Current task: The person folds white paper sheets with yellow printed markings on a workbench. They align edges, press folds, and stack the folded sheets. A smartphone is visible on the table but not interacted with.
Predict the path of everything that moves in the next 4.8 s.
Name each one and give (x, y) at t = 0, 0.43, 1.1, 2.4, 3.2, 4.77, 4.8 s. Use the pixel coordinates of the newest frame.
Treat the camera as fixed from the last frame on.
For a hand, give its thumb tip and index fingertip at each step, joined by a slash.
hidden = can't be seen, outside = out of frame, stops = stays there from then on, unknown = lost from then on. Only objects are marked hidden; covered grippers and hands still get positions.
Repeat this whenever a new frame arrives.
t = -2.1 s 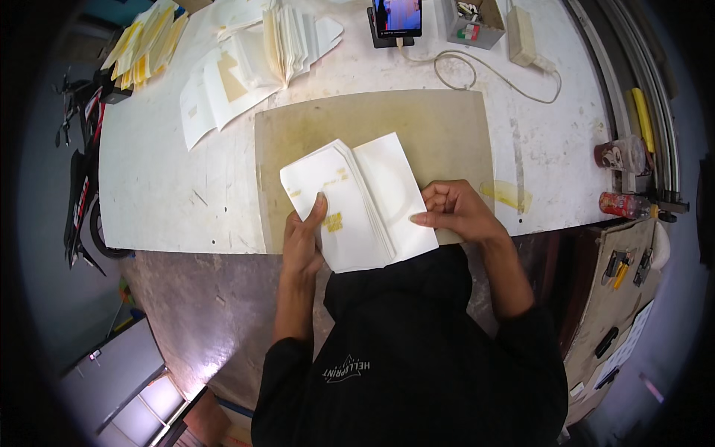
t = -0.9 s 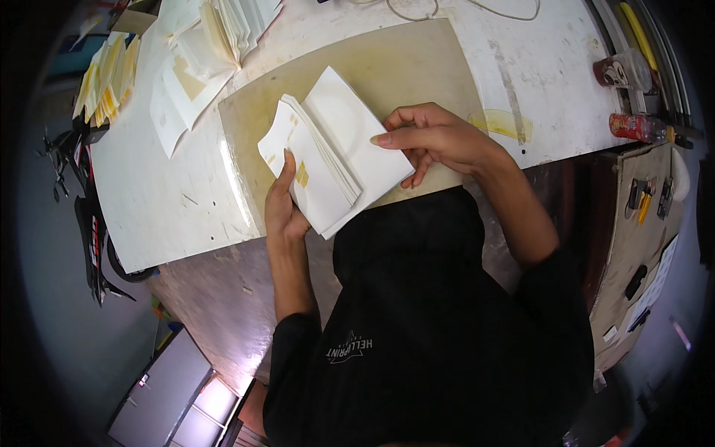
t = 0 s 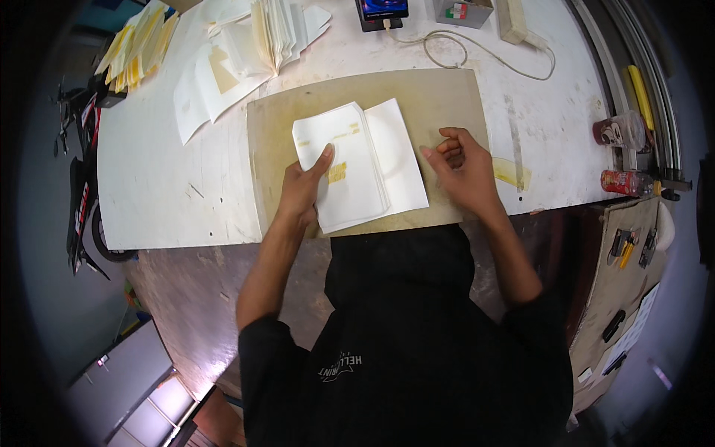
stack of white sheets with small yellow text: (357, 167) (347, 165) (348, 163) (360, 161) (362, 159) (358, 188) (357, 198)
left hand: (330, 148)/(335, 152) (330, 145)/(333, 152) (310, 146)/(280, 145) unknown
right hand: (425, 153)/(441, 136) (385, 180)/(379, 158) (370, 184)/(361, 157) (379, 168)/(389, 117) unknown

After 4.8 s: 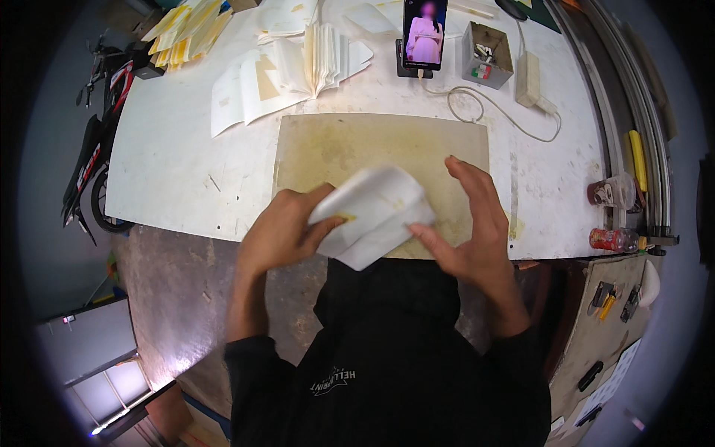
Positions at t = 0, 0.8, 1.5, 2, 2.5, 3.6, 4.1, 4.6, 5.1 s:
stack of white sheets with small yellow text: (371, 217) (320, 252) (336, 189) (342, 202) (335, 188) (322, 134) (324, 187) (332, 252) (314, 210)
left hand: (332, 226)/(334, 204) (281, 268)/(319, 220) (327, 195)/(318, 178) (329, 208)/(320, 181) (277, 178)/(304, 163) (299, 185)/(290, 168) (295, 211)/(292, 183) (311, 243)/(335, 208) (291, 205)/(313, 172)
right hand: (420, 222)/(449, 159) (361, 254)/(351, 242) (371, 207)/(376, 187) (373, 213)/(370, 185) (374, 203)/(369, 176) (347, 164)/(358, 145) (414, 190)/(384, 164) (389, 256)/(373, 235) (384, 242)/(364, 206)

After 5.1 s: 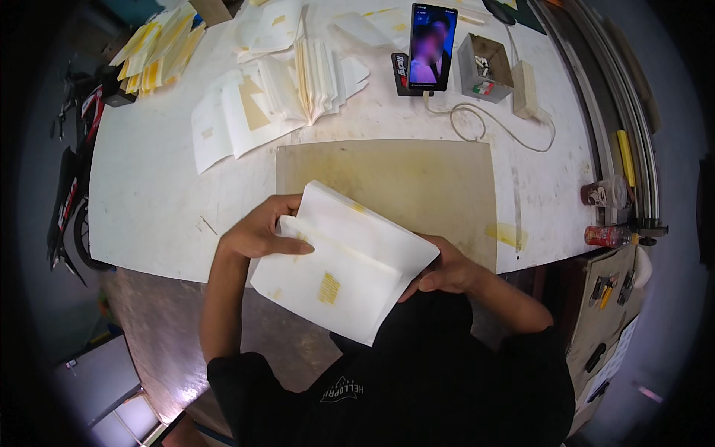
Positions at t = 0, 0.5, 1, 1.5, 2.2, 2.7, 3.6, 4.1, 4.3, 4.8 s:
stack of white sheets with small yellow text: (341, 261) (307, 221) (288, 8) (266, 24) stops
stack of white sheets with large yellow logo: (274, 98) (274, 98) (274, 98) (274, 98) (274, 98) (276, 100) (282, 107) (381, 209) (377, 205) (393, 230)
left hand: (309, 253)/(326, 214) (284, 204)/(304, 163) (174, 186)/(171, 187) (182, 182)/(178, 183) (186, 173)/(185, 179) (276, 80)/(281, 91) (236, 136)/(222, 126) (302, 233)/(282, 220) (304, 223)/(282, 211) (321, 240)/(306, 218)
right hand: (416, 285)/(385, 246) (364, 245)/(360, 217) (302, 36)/(313, 29) (276, 33)/(294, 29) (335, 67)/(360, 62) (319, 74)/(331, 92) (304, 106)/(307, 92) (453, 217)/(449, 210) (443, 208)/(448, 190) (486, 241)/(482, 225)

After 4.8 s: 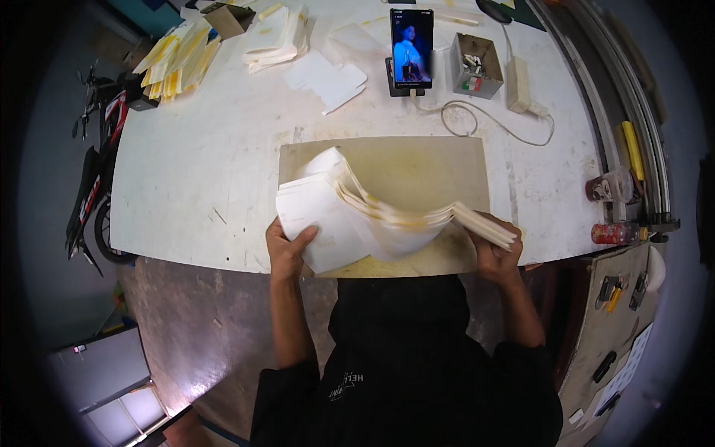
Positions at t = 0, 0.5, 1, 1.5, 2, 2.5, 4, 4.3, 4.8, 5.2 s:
stack of white sheets with large yellow logo: (385, 221) (386, 251) (385, 240) (380, 245) (382, 240) (386, 230) (385, 222) stops
left hand: (315, 227)/(304, 207) (319, 262)/(293, 236) (325, 254)/(300, 238) (327, 252)/(309, 242) (333, 255)/(322, 247) (317, 235)/(294, 213) (447, 226)/(447, 190) (448, 226)/(449, 186) (446, 227)/(447, 189) (433, 225)/(429, 205)
right hand: (472, 230)/(466, 213) (455, 246)/(463, 226) (445, 237)/(453, 217) (446, 242)/(448, 227) (444, 244)/(446, 234) (456, 242)/(453, 231) (450, 260)/(451, 251) (450, 261)/(452, 251) (458, 241)/(480, 228) (460, 242)/(473, 239)

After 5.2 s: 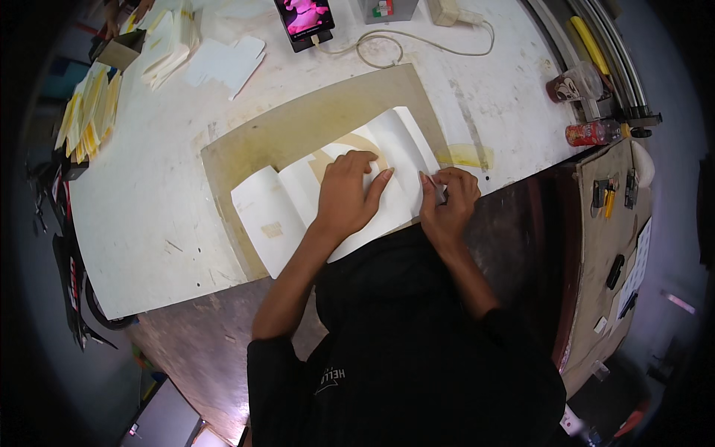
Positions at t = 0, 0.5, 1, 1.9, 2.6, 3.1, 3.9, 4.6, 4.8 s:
left hand: (384, 176)/(372, 155) (368, 175)/(347, 147) (371, 181)/(342, 148) (348, 186)/(348, 158) (337, 193)/(343, 175) (350, 189)/(351, 188) (333, 203)/(336, 195) (330, 203)/(334, 196) (328, 208)/(332, 197)
right hand: (420, 184)/(434, 177) (392, 205)/(405, 186) (386, 206)/(391, 198) (438, 186)/(439, 180) (397, 202)/(413, 189) (393, 199)/(401, 188) (411, 199)/(429, 189) (401, 211)/(413, 198) (396, 202)/(417, 189)

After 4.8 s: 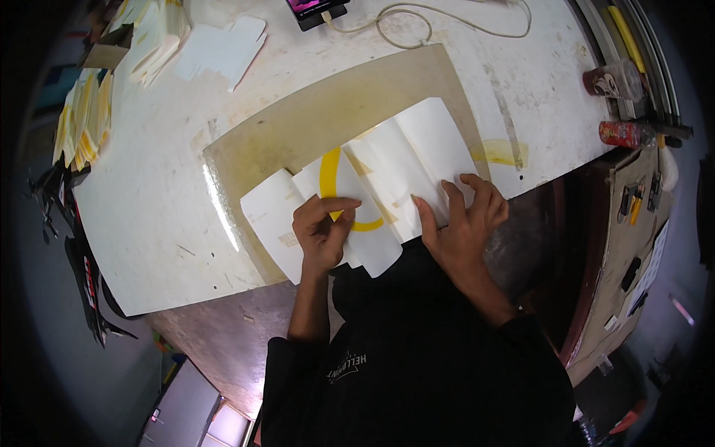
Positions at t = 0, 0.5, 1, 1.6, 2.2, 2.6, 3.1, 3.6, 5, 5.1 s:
left hand: (349, 210)/(354, 200) (353, 213)/(363, 201) (357, 212)/(366, 202) (353, 205)/(317, 165) (351, 203)/(318, 160) (351, 204)/(320, 161) (351, 208)/(324, 163) (358, 211)/(357, 196) (340, 209)/(299, 164) (335, 210)/(318, 175)
right hand: (424, 202)/(447, 188) (422, 202)/(438, 198) (424, 202)/(430, 196) (445, 193)/(471, 176) (469, 187)/(474, 181) (443, 209)/(442, 198) (425, 214)/(432, 202) (403, 217)/(413, 207) (420, 201)/(435, 187) (416, 202)/(431, 183)

